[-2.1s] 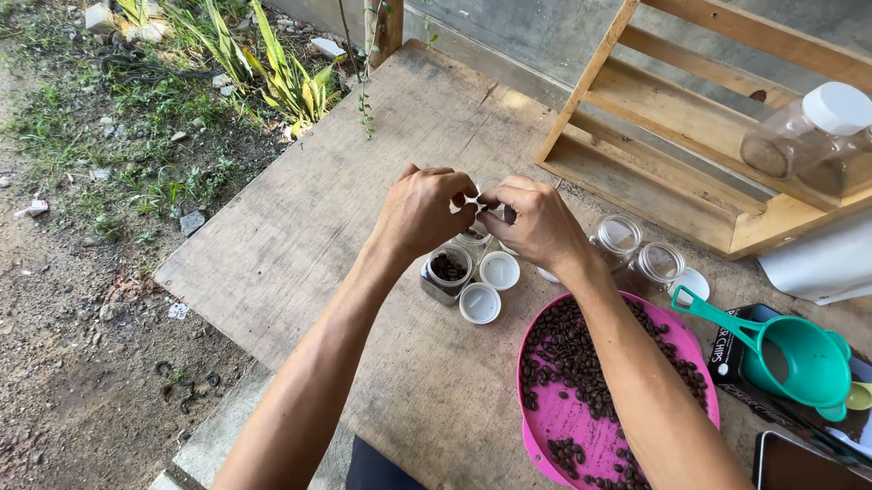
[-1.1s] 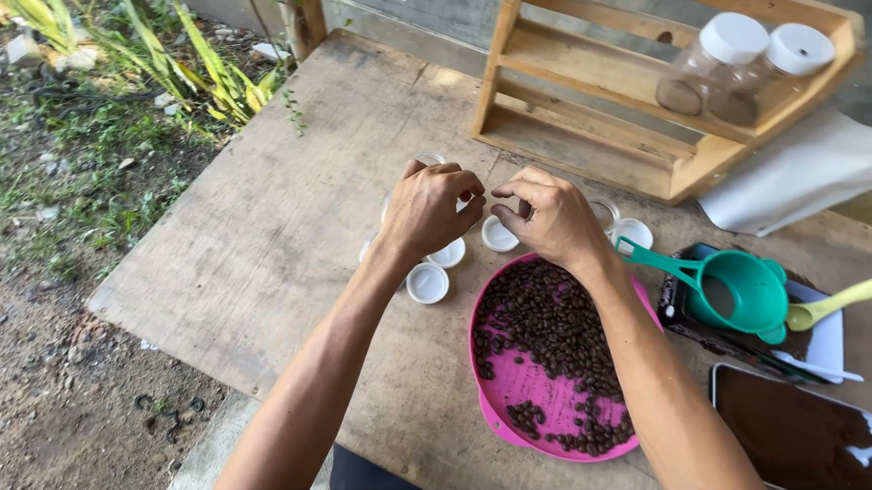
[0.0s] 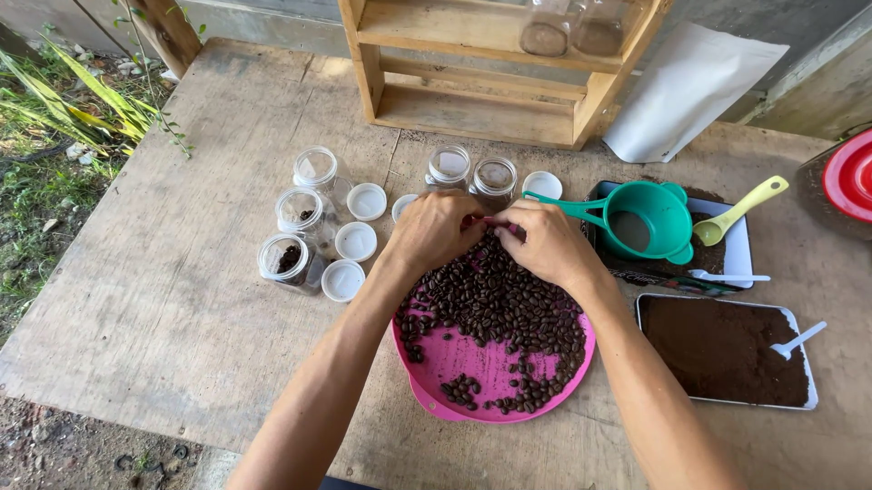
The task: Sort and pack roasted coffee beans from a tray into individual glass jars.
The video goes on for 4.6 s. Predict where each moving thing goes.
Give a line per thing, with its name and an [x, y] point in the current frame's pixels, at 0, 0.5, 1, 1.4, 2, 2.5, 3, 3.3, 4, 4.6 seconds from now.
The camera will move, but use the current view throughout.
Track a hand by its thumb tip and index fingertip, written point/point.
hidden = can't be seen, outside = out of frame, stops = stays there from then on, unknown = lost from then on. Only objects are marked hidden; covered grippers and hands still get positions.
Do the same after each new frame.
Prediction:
small bunch of roasted coffee beans: hidden hidden [490, 243] [489, 249] [489, 250] [492, 233] [492, 187] [474, 181] [320, 189] [262, 190]
left hand: [482, 226]/[481, 221] [482, 243]/[477, 235] [486, 249]/[478, 241] [489, 253]/[476, 247] [488, 251]/[471, 248] [482, 235]/[471, 235] [487, 193]/[475, 194] [470, 189]/[457, 191] [318, 198]/[308, 203] [263, 200]/[255, 205]
right hand: [498, 232]/[494, 223] [495, 246]/[490, 231] [496, 259]/[501, 246] [494, 256]/[502, 252] [490, 258]/[498, 252] [493, 242]/[498, 237] [492, 195]/[501, 194] [472, 188]/[481, 185] [316, 197]/[326, 192] [248, 198]/[261, 195]

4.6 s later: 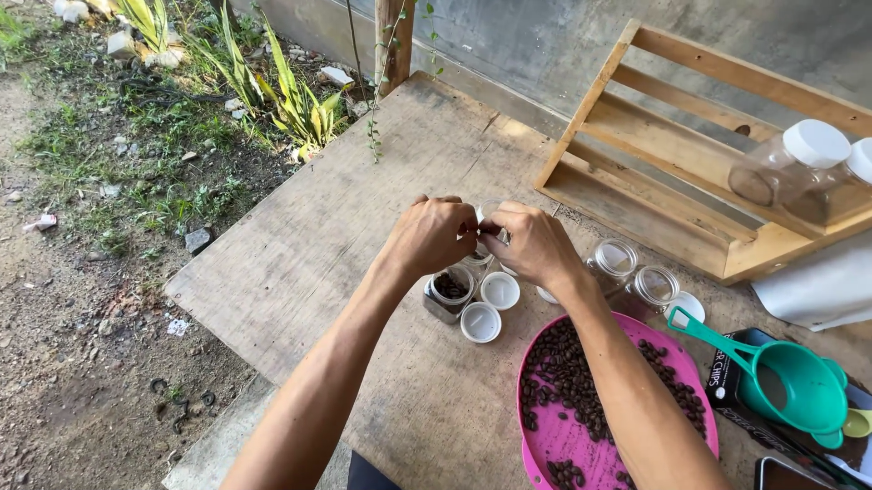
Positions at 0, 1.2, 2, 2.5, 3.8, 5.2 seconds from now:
small bunch of roasted coffee beans: hidden hidden hidden [613, 359] [633, 341] [523, 260]
left hand: [476, 236]/[464, 235] [559, 266]/[552, 263] [616, 339]/[605, 334] [602, 365]/[603, 351] [624, 348]/[612, 341] [513, 263]/[504, 264]
right hand: [477, 233]/[482, 233] [569, 272]/[573, 261] [625, 347]/[629, 337] [611, 379]/[614, 362] [627, 348]/[636, 349] [521, 267]/[533, 268]

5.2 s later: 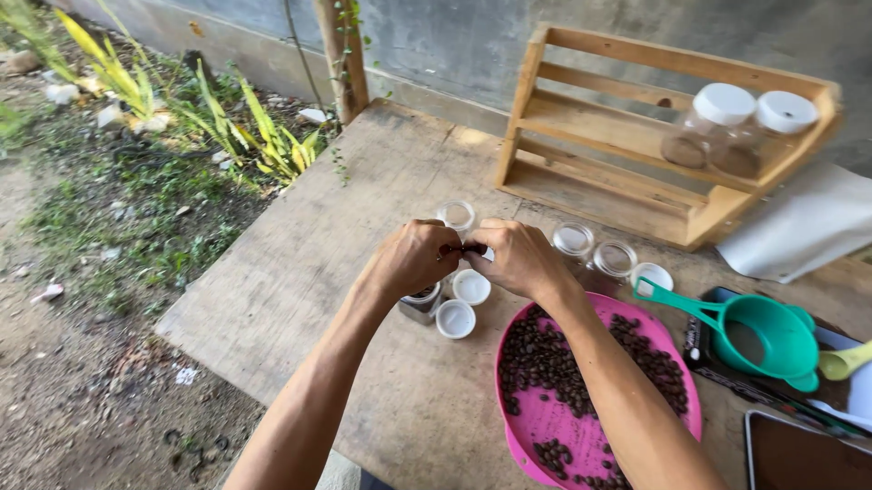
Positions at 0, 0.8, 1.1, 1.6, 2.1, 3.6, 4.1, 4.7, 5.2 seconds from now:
small bunch of roasted coffee beans: [465, 249] [432, 236] hidden hidden hidden hidden hidden hidden hidden
small bunch of roasted coffee beans: hidden hidden hidden hidden hidden [560, 321] [561, 316] [566, 272] [515, 261]
left hand: [458, 254]/[450, 256] [431, 242]/[427, 237] [430, 239]/[421, 240] [471, 248]/[463, 252] [551, 290]/[545, 290] [550, 323]/[533, 317] [553, 318]/[541, 313] [564, 276]/[555, 273] [511, 266]/[505, 264]
right hand: [459, 255]/[473, 255] [432, 238]/[435, 236] [430, 238]/[441, 241] [472, 259]/[479, 253] [556, 301]/[562, 291] [566, 334]/[559, 321] [566, 332]/[568, 326] [566, 285]/[575, 282] [517, 271]/[521, 268]

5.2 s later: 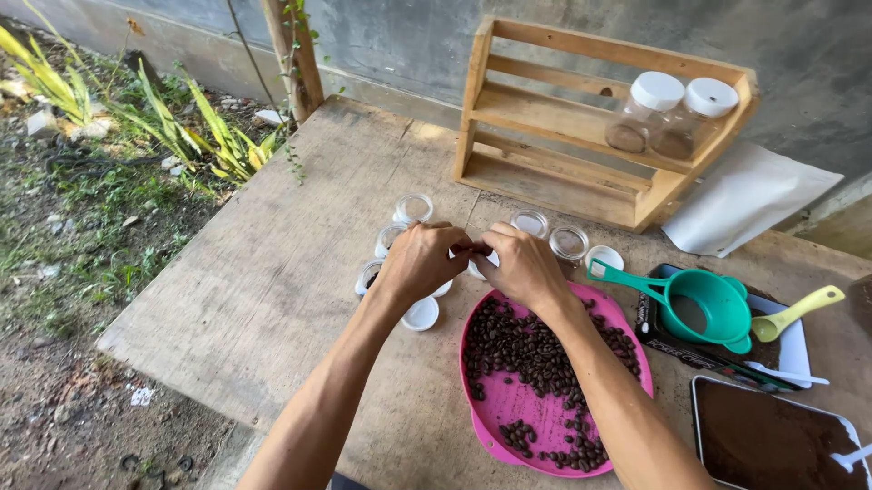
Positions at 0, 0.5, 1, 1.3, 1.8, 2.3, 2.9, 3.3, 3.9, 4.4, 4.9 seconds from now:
small bunch of roasted coffee beans: [473, 249] [401, 241] [390, 237] [389, 237] hidden hidden hidden hidden hidden hidden hidden
small bunch of roasted coffee beans: hidden hidden hidden hidden hidden hidden hidden [510, 315] [513, 315] [518, 292] [508, 266]
left hand: [469, 254]/[464, 253] [404, 245]/[394, 244] [395, 241]/[388, 238] [391, 241]/[386, 236] [411, 238]/[402, 240] [485, 260]/[479, 258] [505, 292]/[498, 290] [505, 321]/[500, 315] [506, 324]/[496, 319] [509, 297]/[502, 294] [502, 272]/[494, 270]
right hand: [475, 259]/[479, 255] [405, 250]/[408, 244] [394, 241]/[395, 238] [393, 239]/[394, 235] [415, 244]/[415, 238] [492, 265]/[491, 257] [509, 297]/[513, 290] [507, 329]/[514, 322] [513, 325]/[518, 322] [519, 300]/[523, 294] [507, 270]/[511, 270]

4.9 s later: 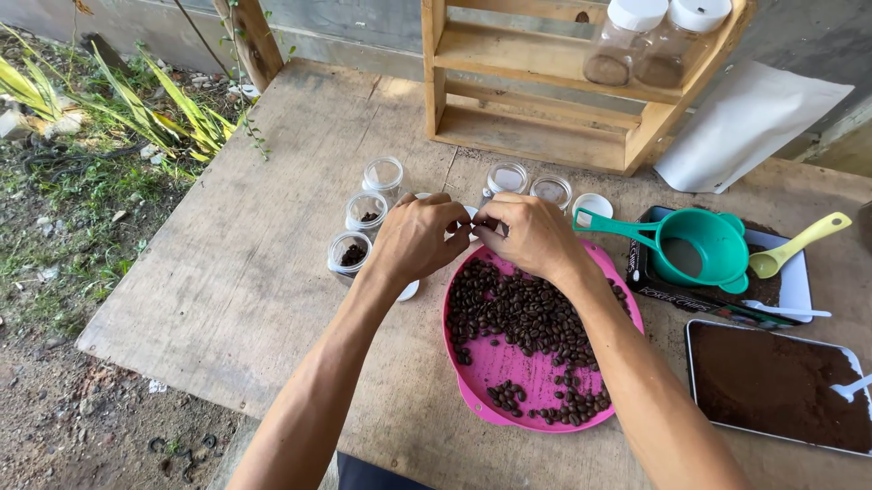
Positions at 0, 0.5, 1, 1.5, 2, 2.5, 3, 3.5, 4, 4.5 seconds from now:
small bunch of roasted coffee beans: [476, 223] [420, 213] [365, 212] [349, 210] hidden hidden hidden hidden hidden hidden
left hand: [470, 231]/[461, 229] [414, 218]/[407, 220] [359, 220]/[349, 221] [345, 216]/[341, 215] [346, 210]/[338, 213] [376, 201]/[364, 217] [467, 224]/[461, 221] [552, 233]/[546, 230] [565, 259]/[558, 257] [559, 297]/[550, 284]
right hand: [474, 228]/[479, 227] [423, 220]/[422, 213] [363, 217]/[364, 213] [344, 211]/[352, 210] [352, 210]/[355, 207] [378, 219]/[385, 211] [474, 233]/[478, 219] [556, 244]/[561, 232] [567, 267]/[574, 259] [569, 304]/[570, 286]

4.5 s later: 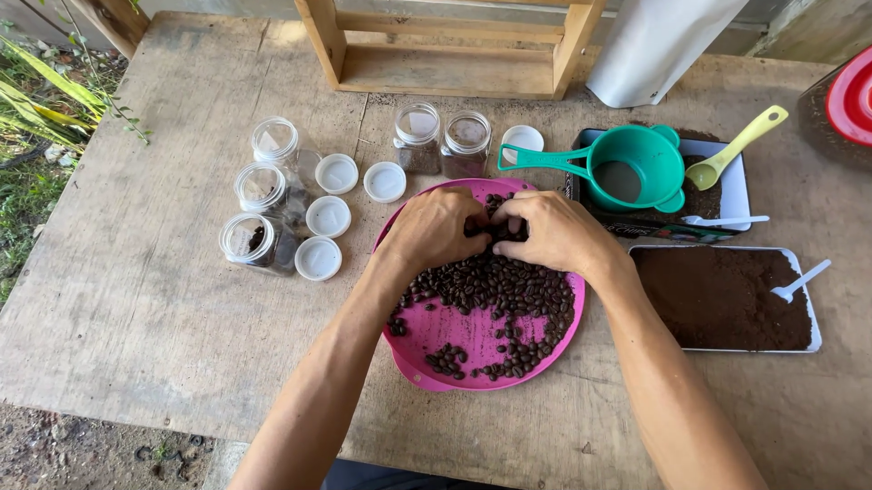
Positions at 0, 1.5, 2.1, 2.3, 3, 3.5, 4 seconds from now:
left hand: [488, 240]/[478, 228] [487, 232]/[485, 226] [479, 241]/[474, 229] [477, 239]/[476, 231] [478, 237]/[473, 231] [467, 216]/[463, 214] [473, 223]/[470, 211]
right hand: [497, 246]/[498, 226] [490, 229]/[489, 222] [482, 242]/[486, 226] [482, 238]/[486, 228] [480, 239]/[490, 235] [486, 224]/[494, 225] [488, 230]/[484, 204]

